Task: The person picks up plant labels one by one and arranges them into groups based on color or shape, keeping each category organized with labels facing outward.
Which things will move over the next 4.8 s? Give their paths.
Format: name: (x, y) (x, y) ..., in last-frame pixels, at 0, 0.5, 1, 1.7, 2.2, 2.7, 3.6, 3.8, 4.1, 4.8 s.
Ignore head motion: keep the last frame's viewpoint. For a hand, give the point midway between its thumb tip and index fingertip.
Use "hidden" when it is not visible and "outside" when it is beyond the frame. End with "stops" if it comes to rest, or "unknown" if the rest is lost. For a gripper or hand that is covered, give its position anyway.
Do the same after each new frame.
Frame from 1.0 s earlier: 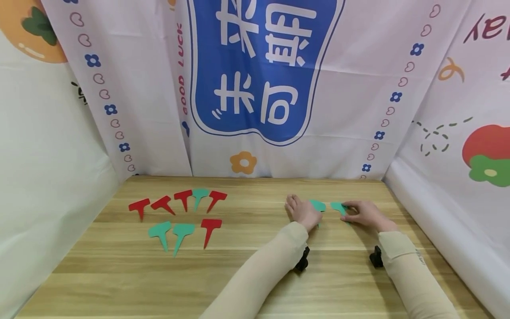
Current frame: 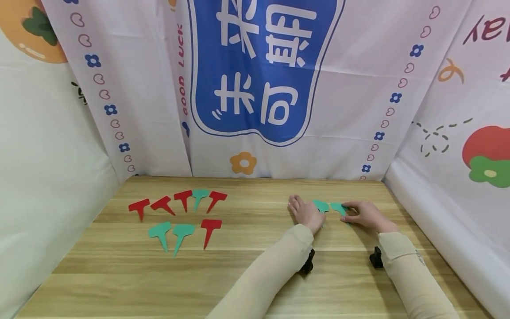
left hand: (310, 215) (310, 215) (305, 218) (294, 202) (278, 199) (261, 196) (231, 198) (220, 200) (201, 203) (178, 223)

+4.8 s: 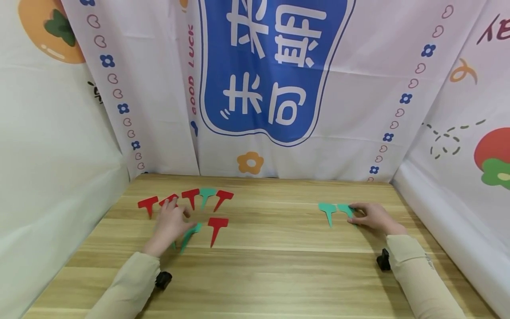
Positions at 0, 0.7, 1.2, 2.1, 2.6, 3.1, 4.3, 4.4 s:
left hand: (186, 221) (181, 235) stops

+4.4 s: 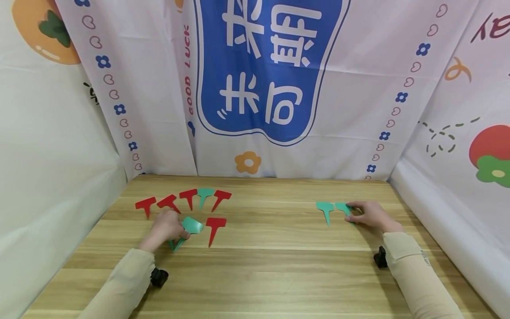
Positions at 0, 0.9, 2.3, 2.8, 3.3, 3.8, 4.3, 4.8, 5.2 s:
green T-shaped plant label: (190, 229) (191, 228) (193, 227) (196, 224) (208, 220) (224, 217) (239, 214) (254, 212) (263, 212)
left hand: (177, 234) (178, 233) (180, 234) (183, 230) (196, 227) (212, 223) (226, 219) (242, 217) (251, 217)

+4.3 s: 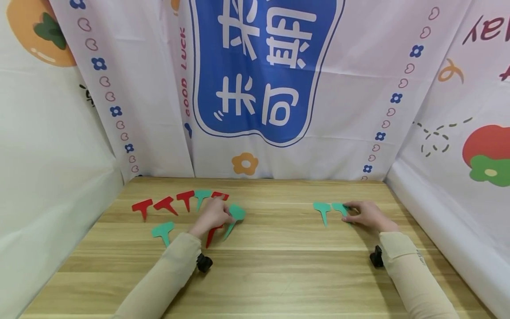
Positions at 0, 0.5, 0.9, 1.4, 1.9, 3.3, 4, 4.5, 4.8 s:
green T-shaped plant label: (236, 215) (251, 213) (261, 213) (273, 211) (284, 210) (301, 209) (305, 209) stops
left hand: (223, 220) (239, 218) (249, 218) (260, 215) (270, 213) (284, 208) (291, 211) stops

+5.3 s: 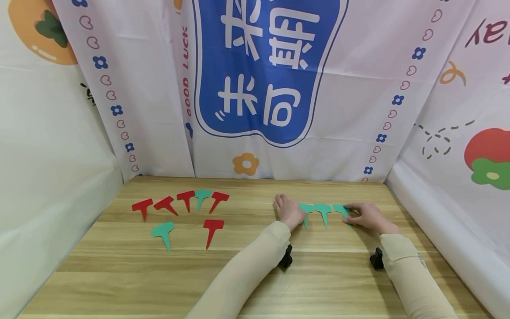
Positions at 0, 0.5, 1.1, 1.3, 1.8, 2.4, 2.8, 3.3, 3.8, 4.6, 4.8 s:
left hand: (293, 215) (293, 213) (272, 199) (264, 197) (248, 196) (223, 197) (201, 200) (179, 207) (164, 221) (158, 235) (160, 236)

